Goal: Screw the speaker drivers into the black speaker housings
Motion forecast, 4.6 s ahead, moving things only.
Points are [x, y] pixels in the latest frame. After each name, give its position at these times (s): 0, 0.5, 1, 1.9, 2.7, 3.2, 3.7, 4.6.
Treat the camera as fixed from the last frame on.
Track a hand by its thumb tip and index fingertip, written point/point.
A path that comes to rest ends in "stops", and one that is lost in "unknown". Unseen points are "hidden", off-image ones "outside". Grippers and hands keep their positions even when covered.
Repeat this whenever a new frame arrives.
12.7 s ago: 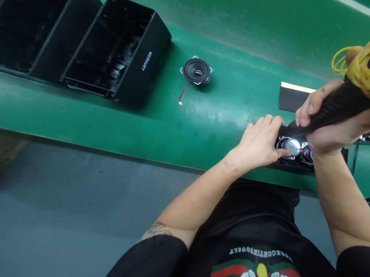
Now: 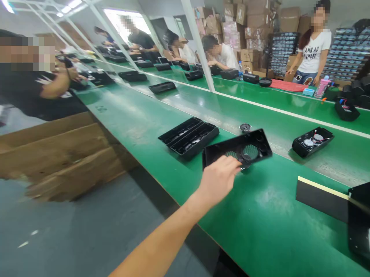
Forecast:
black speaker housing: [237, 152] [297, 227] [298, 231] stops
round speaker driver with red lead: hidden [246, 161] [247, 162] [336, 218] [361, 243] [350, 240] [340, 237] [312, 228]
round speaker driver with red lead: [246, 129] [246, 129] [246, 129] [246, 129] [256, 151] [233, 190] [234, 189] [291, 207]
left hand: [237, 168]/[240, 168] [285, 243]/[287, 247] [251, 166]/[248, 156] [283, 155]/[283, 150] [259, 144]/[260, 154] [244, 184]/[227, 195] [228, 196]/[231, 186] [281, 228]/[286, 214]

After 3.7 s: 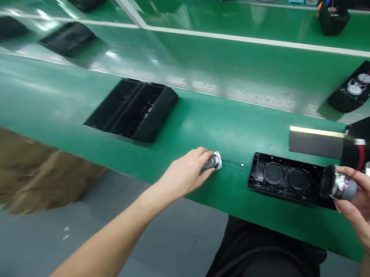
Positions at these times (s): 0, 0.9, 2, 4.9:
round speaker driver with red lead: [338, 184] [306, 179] [303, 178] [317, 191]
round speaker driver with red lead: [213, 162] [284, 171] [289, 165] hidden
left hand: [212, 167]/[213, 156] [274, 183]/[279, 170] [275, 177]/[279, 169] [303, 201]/[317, 189]
right hand: [335, 201]/[340, 174] [308, 186]/[305, 171] [306, 185]/[301, 171] outside

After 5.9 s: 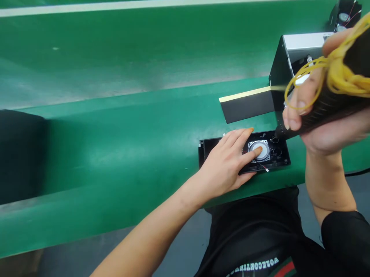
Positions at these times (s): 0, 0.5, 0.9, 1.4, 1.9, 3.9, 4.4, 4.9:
black electric screwdriver with yellow cord: [346, 74] [317, 79] [313, 80] [313, 83] [306, 83] hidden [264, 106] [264, 107]
black speaker housing: [244, 155] [244, 155] [244, 155] [244, 155] [244, 155] [244, 155] [256, 148] [256, 147]
left hand: [253, 169]/[260, 150] [255, 168]/[259, 151] [255, 168]/[258, 152] [255, 168]/[258, 151] [256, 167]/[259, 151] [246, 174]/[261, 151] [250, 172]/[264, 150] [251, 172]/[264, 149]

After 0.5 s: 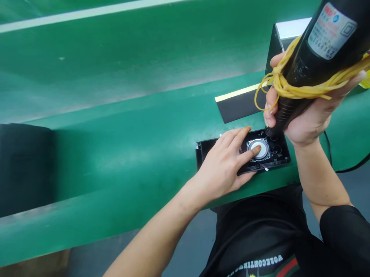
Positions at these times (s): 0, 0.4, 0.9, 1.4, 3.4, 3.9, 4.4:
black electric screwdriver with yellow cord: [309, 69] [305, 70] [307, 74] [298, 75] hidden [251, 104] [254, 105]
left hand: [255, 167]/[257, 149] [254, 167]/[257, 150] [254, 167]/[257, 149] [255, 166]/[257, 149] [246, 173]/[260, 150] [250, 171]/[262, 148] [250, 171]/[263, 147]

